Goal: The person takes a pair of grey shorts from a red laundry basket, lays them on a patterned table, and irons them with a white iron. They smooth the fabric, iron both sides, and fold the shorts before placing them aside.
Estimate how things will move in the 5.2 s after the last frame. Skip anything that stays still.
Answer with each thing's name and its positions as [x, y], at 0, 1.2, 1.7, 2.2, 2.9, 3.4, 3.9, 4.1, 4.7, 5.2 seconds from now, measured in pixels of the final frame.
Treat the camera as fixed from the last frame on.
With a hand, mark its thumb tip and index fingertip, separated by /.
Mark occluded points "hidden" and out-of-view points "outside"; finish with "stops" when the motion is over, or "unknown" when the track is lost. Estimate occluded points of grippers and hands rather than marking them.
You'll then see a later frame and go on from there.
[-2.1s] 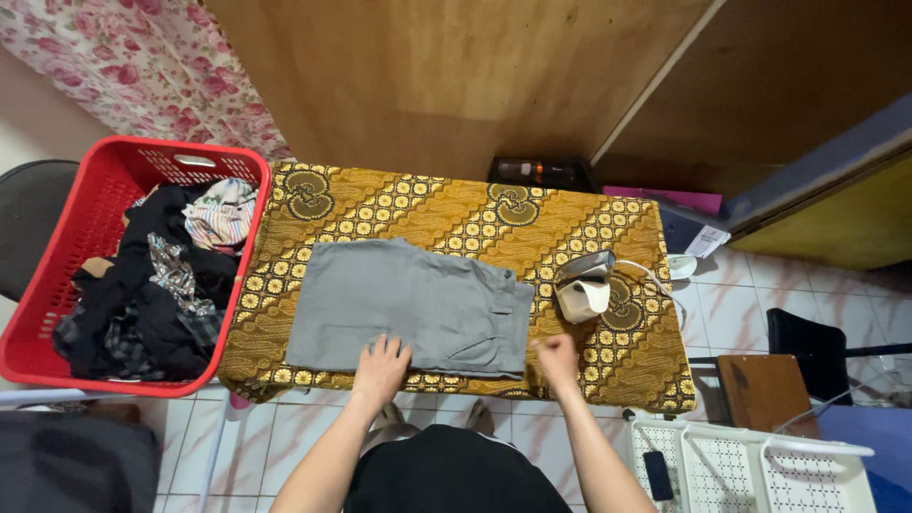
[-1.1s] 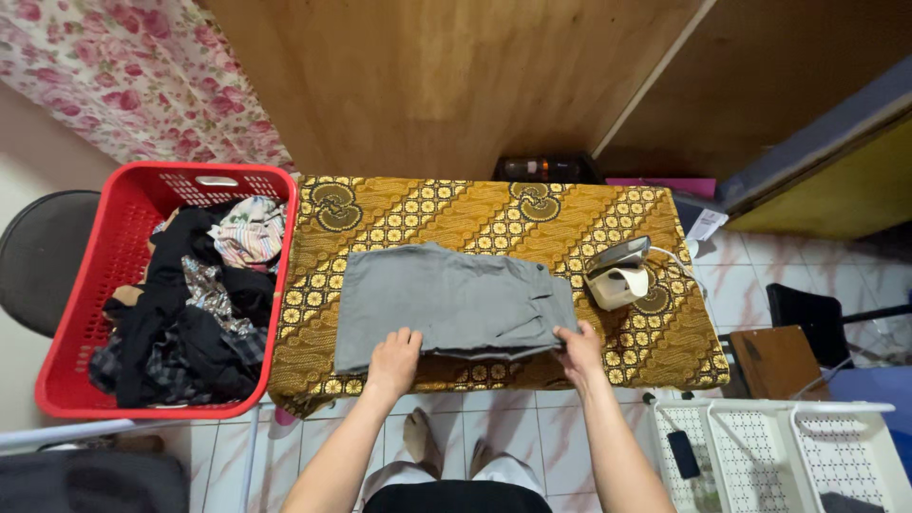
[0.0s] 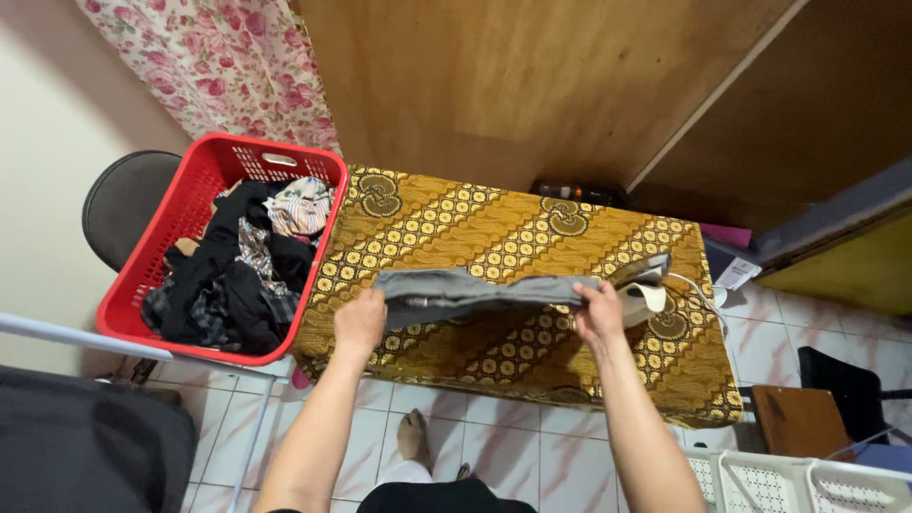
grey shorts: [482, 294] [434, 278] [433, 284] [433, 283] [287, 280] stops
left hand: [383, 305]/[376, 302] [345, 309]/[348, 301] [338, 325]/[347, 313] [337, 334]/[348, 312] [328, 317]/[296, 269] [159, 328]/[89, 278] outside outside outside outside
right hand: [579, 282]/[586, 278] [532, 320]/[537, 319] [526, 332]/[538, 345] [524, 340]/[541, 341] [420, 299]/[441, 237] [274, 280]/[274, 194] outside outside outside outside

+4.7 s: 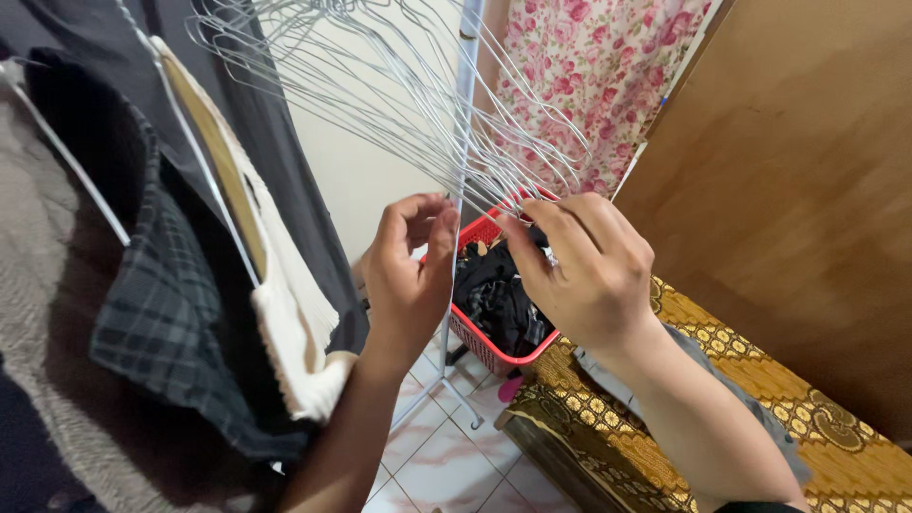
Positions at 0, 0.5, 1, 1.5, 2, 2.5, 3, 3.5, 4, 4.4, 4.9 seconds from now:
left hand: [451, 215]/[436, 201] [433, 182]/[418, 177] [413, 166]/[413, 167] [399, 172]/[396, 160] [402, 177]/[404, 162] [430, 186]/[442, 170] [425, 174]/[438, 151] [354, 102]/[376, 100] [358, 95]/[363, 94] [352, 102]/[359, 97] [349, 94]/[358, 99]
right hand: [507, 216]/[528, 206] [497, 189]/[511, 189] [507, 203]/[503, 207] [503, 212]/[499, 214] [467, 188]/[478, 171] [456, 204]/[458, 203] [466, 201]/[457, 197] [439, 203]/[446, 206] [437, 183]/[467, 212] [420, 164]/[419, 166] [448, 152]/[458, 149]

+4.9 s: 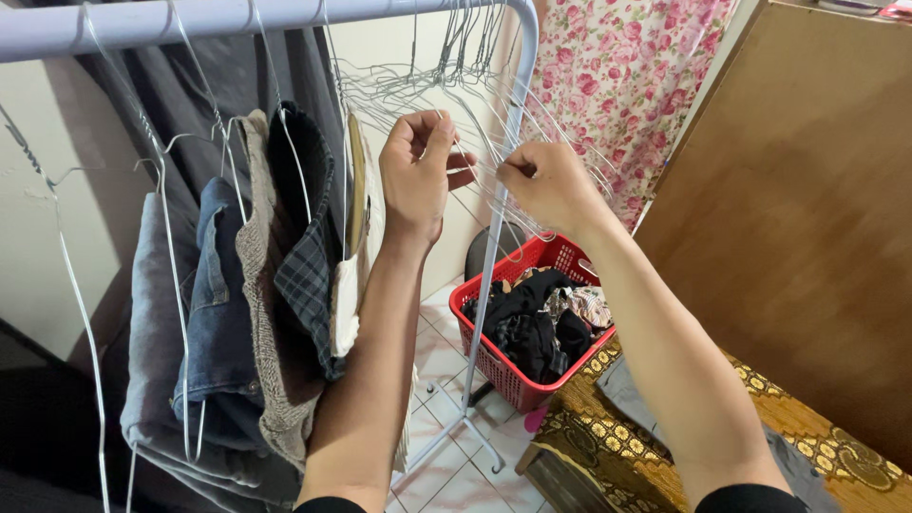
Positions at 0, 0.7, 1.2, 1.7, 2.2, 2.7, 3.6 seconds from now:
grey shorts: [698, 427] [698, 427] [698, 427] [698, 427] [698, 427] [698, 427] [709, 471]
thin wire hanger: [439, 131] [494, 177] [661, 392] outside outside outside outside
left hand: [444, 121]/[446, 126] [500, 165]/[506, 154] [579, 384]/[608, 322] outside outside outside outside
right hand: [502, 170]/[508, 170] [547, 227]/[545, 221] [786, 464]/[768, 461] outside outside outside outside

